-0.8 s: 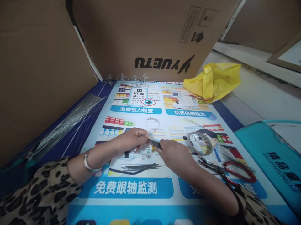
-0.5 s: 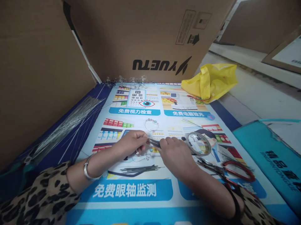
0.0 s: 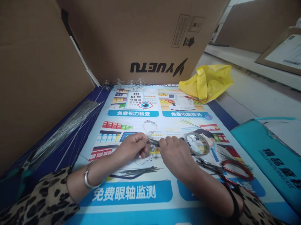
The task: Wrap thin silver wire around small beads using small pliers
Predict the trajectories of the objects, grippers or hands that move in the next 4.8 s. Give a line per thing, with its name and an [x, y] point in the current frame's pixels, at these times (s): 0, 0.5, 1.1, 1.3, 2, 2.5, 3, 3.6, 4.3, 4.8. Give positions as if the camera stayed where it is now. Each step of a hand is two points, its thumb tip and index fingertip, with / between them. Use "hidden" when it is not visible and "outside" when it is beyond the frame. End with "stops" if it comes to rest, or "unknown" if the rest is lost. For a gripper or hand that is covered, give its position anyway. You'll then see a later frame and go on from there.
right hand: [167, 146]/[164, 147] [168, 146]/[164, 147] [168, 148]/[164, 148] [168, 147]/[163, 148] [161, 147]/[162, 147] [167, 147]/[164, 148] [168, 148]/[164, 148] [167, 149]/[163, 149] [164, 147]/[163, 148] [159, 147]/[163, 147]

